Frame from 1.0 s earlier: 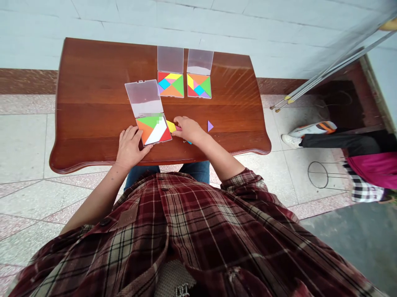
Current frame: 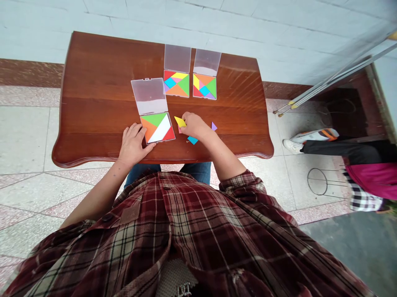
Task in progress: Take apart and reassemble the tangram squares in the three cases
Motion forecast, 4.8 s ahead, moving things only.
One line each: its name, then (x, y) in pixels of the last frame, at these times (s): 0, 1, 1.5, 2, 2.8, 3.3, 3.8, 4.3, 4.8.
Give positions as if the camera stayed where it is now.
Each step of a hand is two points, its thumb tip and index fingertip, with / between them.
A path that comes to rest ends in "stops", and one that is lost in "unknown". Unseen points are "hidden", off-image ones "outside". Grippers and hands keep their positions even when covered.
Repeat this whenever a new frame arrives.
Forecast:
yellow parallelogram piece: (181, 122) (156, 139) stops
blue square piece: (193, 139) (193, 139) (193, 139) (193, 139) (193, 139) (194, 138) (167, 127) stops
right hand: (182, 129)/(181, 123) (162, 140)/(154, 138) (164, 132)/(159, 133) (164, 133)/(157, 133) (201, 135)/(198, 132) (195, 142)/(195, 136) (168, 132)/(168, 126) (165, 131)/(166, 124) (175, 123)/(171, 122)

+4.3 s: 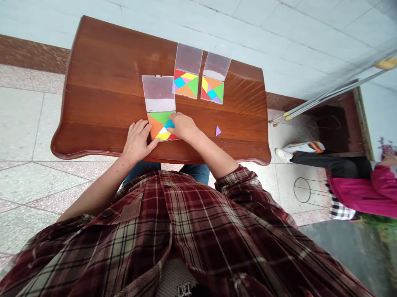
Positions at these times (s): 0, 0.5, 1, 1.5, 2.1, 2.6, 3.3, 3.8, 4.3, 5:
purple triangle piece: (218, 131) (218, 131) (218, 131) (218, 131) (218, 129) (217, 129) (213, 129) (202, 124) (172, 121) (166, 124)
right hand: (170, 129)/(170, 123) (180, 122)/(176, 121) (170, 129)/(172, 124) (169, 129)/(172, 123) (219, 126)/(220, 125) (213, 133)/(218, 130) (212, 130)/(214, 131) (203, 125)/(204, 126) (171, 123)/(174, 124) (165, 124)/(169, 125)

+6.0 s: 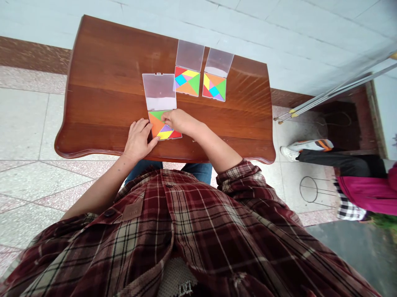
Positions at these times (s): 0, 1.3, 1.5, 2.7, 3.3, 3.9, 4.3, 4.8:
pink triangle piece: (189, 128) (189, 128) (188, 128) (175, 120) (177, 116) stops
right hand: (167, 121)/(163, 125) (195, 120)/(189, 119) (191, 128)/(189, 125) (175, 127)/(173, 126) (178, 122)/(175, 118) (179, 110)/(178, 106) (174, 117)/(172, 118) (176, 120)/(173, 120)

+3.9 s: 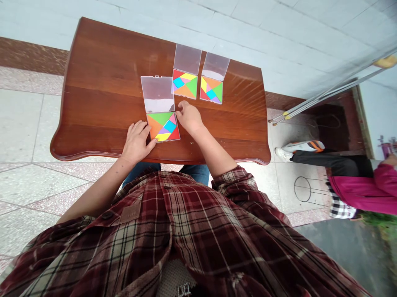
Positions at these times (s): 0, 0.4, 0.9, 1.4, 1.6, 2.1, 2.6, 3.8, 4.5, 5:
left hand: (157, 139)/(154, 128) (156, 139)/(153, 129) (157, 139)/(153, 129) (157, 138)/(154, 128) (156, 139)/(154, 128) (155, 139)/(154, 128) (154, 139)/(152, 128) (168, 134)/(154, 110) stops
right hand: (177, 113)/(175, 108) (172, 119)/(170, 120) (174, 122)/(171, 122) (174, 129)/(170, 128) (174, 128)/(171, 128) (172, 127)/(169, 127) (184, 126)/(180, 128) (189, 127)/(186, 130) stops

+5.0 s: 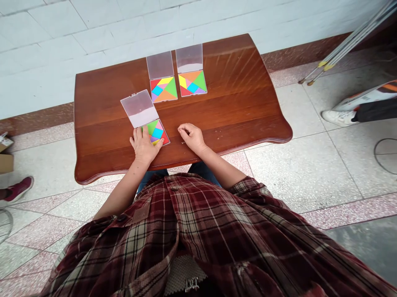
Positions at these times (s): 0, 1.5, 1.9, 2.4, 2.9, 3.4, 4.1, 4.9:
left hand: (162, 140)/(146, 125) (135, 126)/(128, 117) stops

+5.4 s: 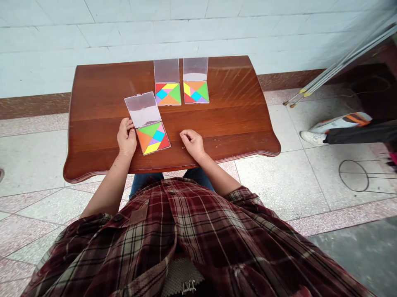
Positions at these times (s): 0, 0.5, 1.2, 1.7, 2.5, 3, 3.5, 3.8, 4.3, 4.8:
clear plastic tangram case: (148, 124) (148, 124) (148, 123) (148, 124) (148, 124) (139, 117) (135, 93) (138, 88) (140, 86) (142, 82)
clear plastic tangram case: (195, 81) (195, 81) (195, 81) (195, 81) (195, 82) (194, 86) (191, 104) (190, 104) (189, 107) (182, 124)
left hand: (135, 127)/(129, 118) (136, 128)/(129, 118) (140, 129)/(136, 120) (133, 125)/(135, 120) (133, 125)/(135, 120) (125, 118)/(127, 113) (122, 94)/(123, 89) (125, 86)/(127, 82) (124, 84)/(123, 79) (172, 141)/(173, 134)
right hand: (181, 134)/(180, 138) (182, 134)/(181, 138) (181, 134)/(180, 138) (181, 135)/(180, 138) (195, 104)/(195, 104) (197, 106)/(198, 111) (201, 133)/(198, 135) (200, 135)/(196, 137) (198, 138)/(194, 140) (184, 153)/(181, 155)

